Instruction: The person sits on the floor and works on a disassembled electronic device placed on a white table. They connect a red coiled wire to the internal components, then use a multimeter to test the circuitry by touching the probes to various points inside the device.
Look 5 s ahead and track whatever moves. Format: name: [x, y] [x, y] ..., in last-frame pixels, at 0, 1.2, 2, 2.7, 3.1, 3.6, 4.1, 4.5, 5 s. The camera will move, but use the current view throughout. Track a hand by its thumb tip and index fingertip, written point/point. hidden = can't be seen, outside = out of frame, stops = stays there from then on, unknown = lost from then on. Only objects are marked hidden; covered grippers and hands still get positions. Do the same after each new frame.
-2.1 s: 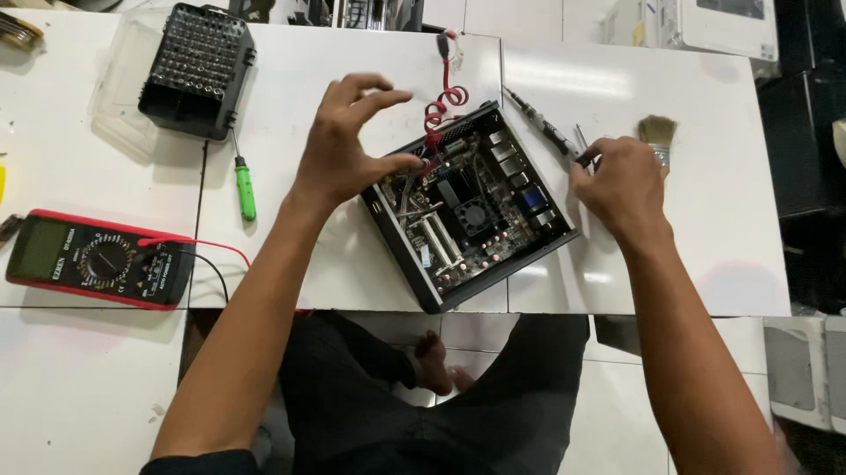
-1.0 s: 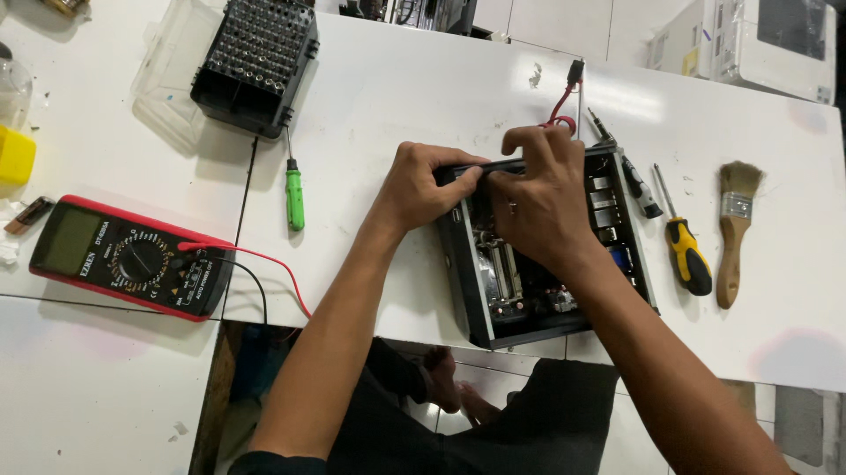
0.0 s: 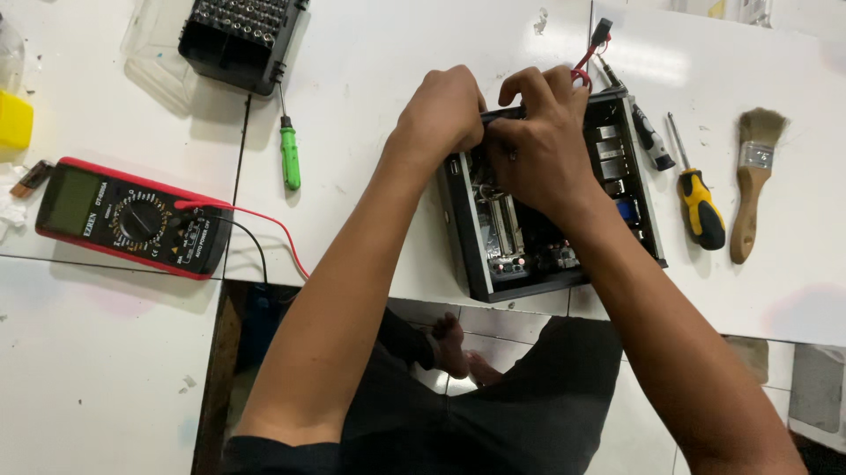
open black mini computer case: [551, 198] [535, 207] [546, 199] [546, 199] [546, 199] [546, 199] [546, 199] [546, 199] [554, 200]
thin multicolored wire bundle with connector: hidden [501, 147] [507, 133] [511, 132] [517, 133] [521, 132] [521, 146] [506, 142] [488, 164]
left hand: [446, 129]/[467, 138] [470, 139]/[496, 116] [549, 122]/[555, 104] [548, 117]/[553, 102] [555, 121]/[554, 109] [559, 138]/[545, 122] [548, 138]/[556, 122] [539, 112]/[541, 65] [511, 87]/[517, 99]
right hand: [492, 132]/[494, 144] [579, 104]/[562, 118] [554, 110]/[553, 100] [571, 118]/[564, 121] [557, 119]/[560, 107] [545, 120]/[537, 126] [562, 121]/[547, 132] [555, 121]/[557, 111] [509, 172]/[490, 144]

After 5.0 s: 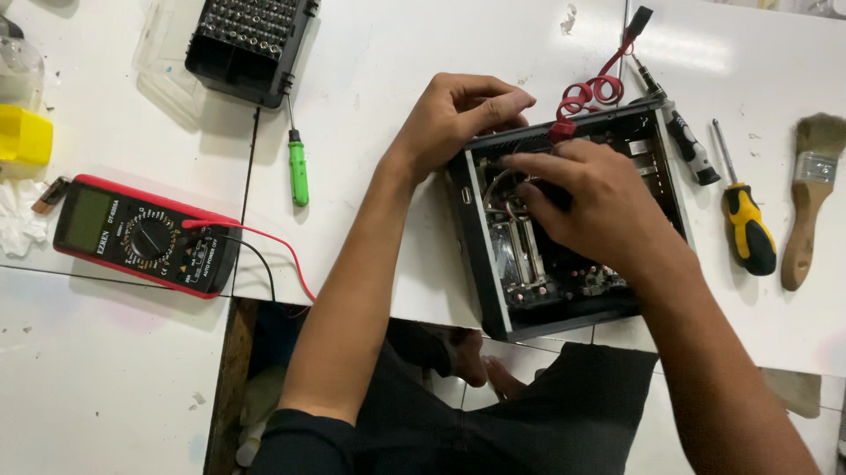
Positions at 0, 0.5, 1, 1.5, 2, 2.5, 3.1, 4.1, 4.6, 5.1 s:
open black mini computer case: [572, 222] [587, 232] [590, 232] [592, 235] [596, 217] [594, 221] [594, 221] [587, 222] stops
red coiled cable: [591, 94] [561, 103] [559, 104] [558, 103] [514, 106] [513, 109] [516, 116] [508, 124] [508, 123] [502, 127]
thin multicolored wire bundle with connector: [500, 182] [503, 215] [506, 213] [507, 218] [521, 236] [519, 233] [518, 230] [511, 234] [510, 239] [509, 258]
left hand: [524, 101]/[532, 112] [534, 152]/[540, 138] [525, 163]/[524, 154] [536, 160]/[535, 140] [546, 148]/[527, 76] [537, 146]/[565, 70] [534, 141]/[571, 63] [526, 155]/[562, 67] [535, 151]/[561, 71] [552, 140]/[551, 85]
right hand: [523, 190]/[502, 160] [513, 214]/[514, 199] [518, 199]/[514, 190] [519, 199]/[517, 198] [505, 218]/[509, 215] [503, 210]/[512, 207] [521, 202]/[514, 200] [518, 215]/[511, 211] [502, 229]/[506, 216] [497, 228]/[506, 217]

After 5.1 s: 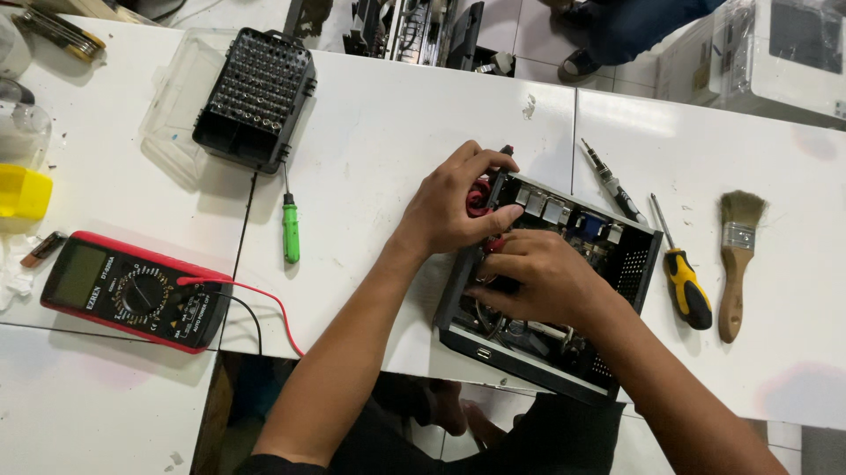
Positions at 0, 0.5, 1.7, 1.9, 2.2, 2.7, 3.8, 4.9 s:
red coiled cable: [477, 198] [477, 199] [477, 198] [475, 198] [480, 198] [475, 215] stops
thin multicolored wire bundle with connector: [485, 317] [486, 318] [487, 319] [485, 319] hidden hidden hidden [510, 310]
left hand: [519, 216]/[517, 168] [517, 218]/[513, 173] [517, 216]/[512, 173] [519, 213]/[512, 173] [525, 218]/[512, 177] [484, 285]/[524, 154] [488, 284]/[520, 150] [483, 293]/[524, 157]
right hand: [474, 288]/[481, 279] [474, 287]/[483, 280] [477, 286]/[482, 281] [475, 289]/[480, 284] [462, 303]/[473, 299] [469, 299]/[477, 295] [474, 292]/[484, 299] [512, 289]/[504, 282]

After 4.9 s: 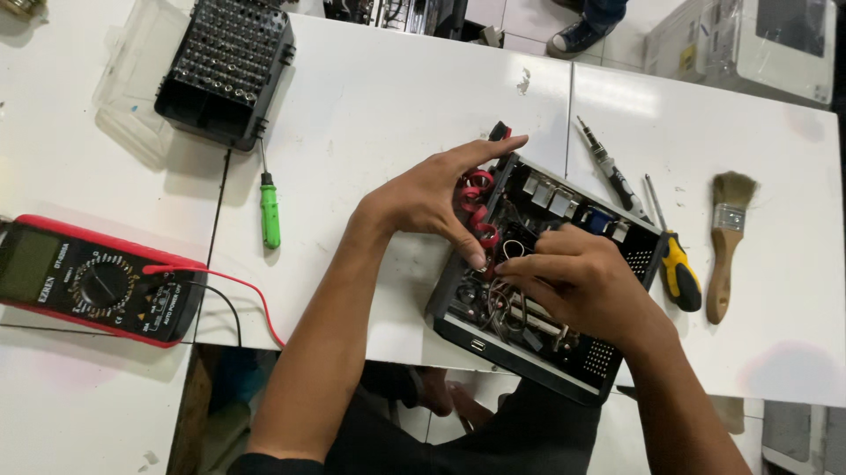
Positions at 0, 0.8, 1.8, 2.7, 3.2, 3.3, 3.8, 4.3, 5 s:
red coiled cable: [475, 195] [478, 194] [479, 193] [476, 193] [476, 197] [480, 198] [496, 215] stops
thin multicolored wire bundle with connector: [506, 296] [504, 283] [542, 294] [542, 293] [521, 279] [525, 269] [528, 264] [528, 261] [512, 273]
left hand: [478, 278]/[521, 134] [482, 269]/[525, 149] [489, 267]/[528, 157] [490, 268]/[528, 158] [492, 266]/[530, 158] [492, 268]/[533, 160] [536, 259]/[532, 240] [536, 253]/[534, 240] [553, 246]/[564, 215]
right hand: [508, 274]/[500, 267] [545, 292]/[545, 286] [607, 252]/[593, 246] [628, 277]/[618, 246] [596, 240]/[583, 227] [603, 218]/[597, 206] [591, 219]/[590, 191] [583, 233]/[587, 225] [555, 227]/[553, 218]

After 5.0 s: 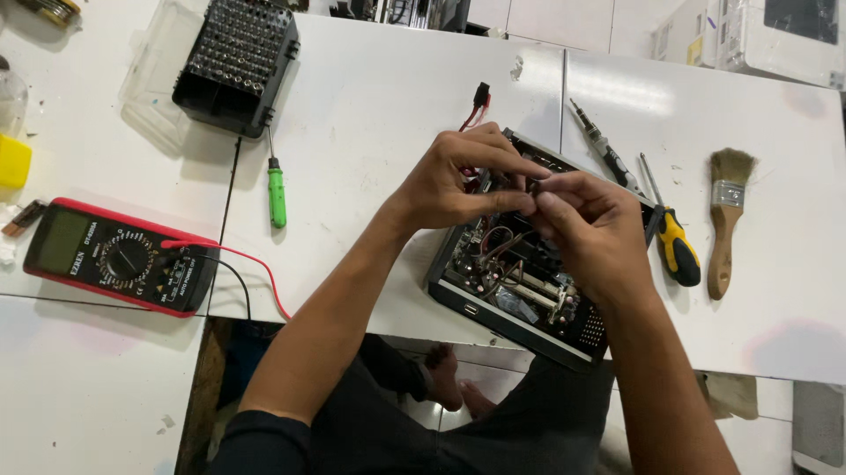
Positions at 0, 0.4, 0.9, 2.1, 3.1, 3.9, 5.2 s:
thin multicolored wire bundle with connector: [500, 239] [506, 240] [506, 243] [483, 265] hidden hidden hidden
left hand: [535, 206]/[543, 175] [529, 191]/[526, 181] [527, 213]/[519, 192] [518, 182]/[531, 153] [523, 177]/[533, 141] [514, 165]/[534, 130] [510, 167]/[532, 131]
right hand: [542, 196]/[540, 187] [515, 200]/[518, 190] [534, 193]/[534, 193] [470, 253]/[467, 248] [465, 238]/[461, 232] [469, 235]/[471, 240] [469, 234]/[477, 246]

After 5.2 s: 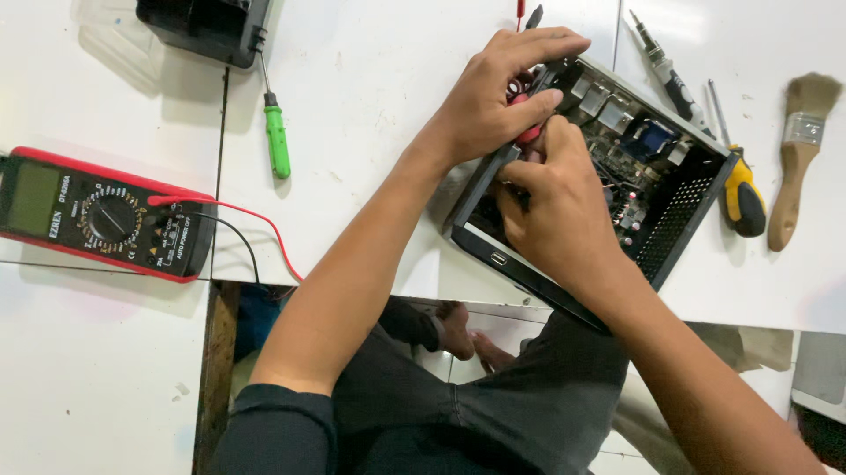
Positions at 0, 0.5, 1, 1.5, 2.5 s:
right hand: [503, 179]/[513, 193] [504, 184]/[502, 195] [498, 193]/[501, 191] [501, 183]/[500, 180] [492, 194]/[491, 191]

